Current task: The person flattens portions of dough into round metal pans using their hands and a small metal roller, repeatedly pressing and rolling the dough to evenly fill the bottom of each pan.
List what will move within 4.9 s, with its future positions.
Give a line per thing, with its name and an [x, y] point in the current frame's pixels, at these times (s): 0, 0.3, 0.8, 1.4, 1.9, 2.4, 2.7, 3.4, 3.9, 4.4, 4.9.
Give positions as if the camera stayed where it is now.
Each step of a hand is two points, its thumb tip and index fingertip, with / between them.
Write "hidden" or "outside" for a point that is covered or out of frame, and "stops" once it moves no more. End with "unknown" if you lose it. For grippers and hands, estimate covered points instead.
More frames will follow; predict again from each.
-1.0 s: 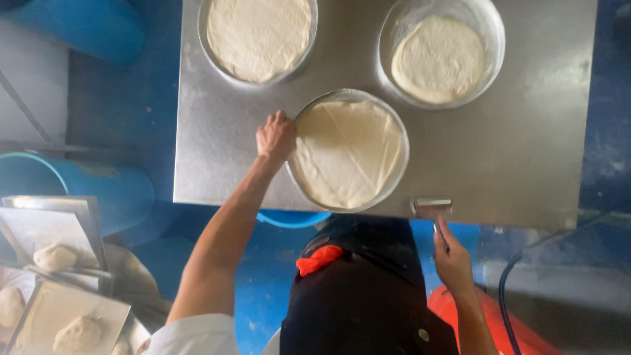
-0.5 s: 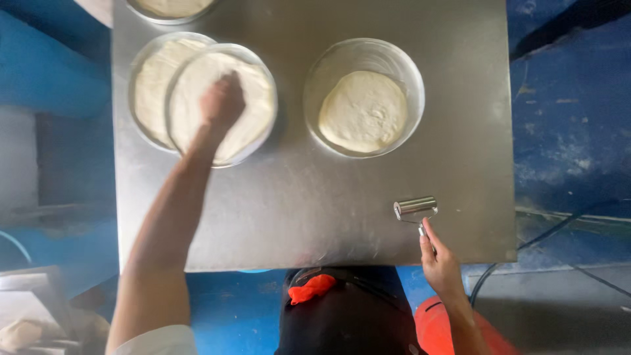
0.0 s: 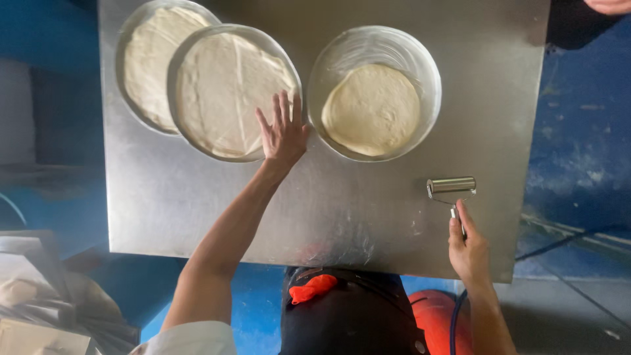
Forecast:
round metal pan with flattened dough: [235, 94] [181, 69] stops
greased round metal pan: [375, 94] [375, 94] [340, 149] [277, 209] [277, 209] [277, 209] [296, 190] [311, 193] [323, 171] [330, 174] [324, 170]
round portion of dough: [372, 109] [372, 109] [338, 164] [280, 214] [289, 216] [302, 190] [313, 181] [323, 181] [337, 163] [344, 169] [339, 162]
small metal roller: [452, 190] [438, 199] [450, 188] [414, 193] [414, 193] [414, 193] [442, 177] [297, 167] [313, 162] [317, 173] [323, 175]
left hand: [303, 127]/[291, 94] [297, 110]/[290, 73] [296, 155]/[287, 126] [277, 178]/[265, 164] [279, 223]/[268, 207] [257, 156]/[240, 142] [261, 173]/[254, 149] [277, 182]/[271, 151] [297, 188]/[275, 157] [301, 187]/[280, 155] [290, 177]/[279, 150]
right hand: [453, 219]/[460, 201] [441, 226]/[449, 207] [446, 205]/[460, 191] [295, 161]/[293, 145] [317, 221]/[323, 203] [395, 176]/[406, 156] [440, 197]/[457, 182] [338, 173]/[335, 152] [355, 172]/[353, 150] [349, 187]/[349, 166] [350, 192]/[350, 173]

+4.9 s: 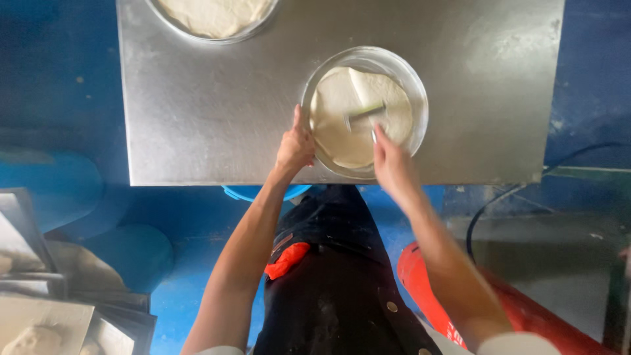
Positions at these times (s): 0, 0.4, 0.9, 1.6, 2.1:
greased round metal pan: [364, 113] [368, 105] [360, 109] [344, 104] [346, 96]
round portion of dough: [360, 116] [358, 111] [350, 113] [335, 111] [347, 98]
small metal roller: [367, 116] [370, 52] [354, 70] [407, 112] [364, 136]
left hand: [310, 132]/[297, 104] [310, 135]/[296, 108] [299, 130]/[288, 103] [275, 113]/[271, 83] [295, 128]/[274, 101]
right hand: [376, 144]/[376, 125] [375, 78]/[375, 61] [369, 102]/[366, 79] [424, 131]/[411, 118] [377, 161]/[374, 141]

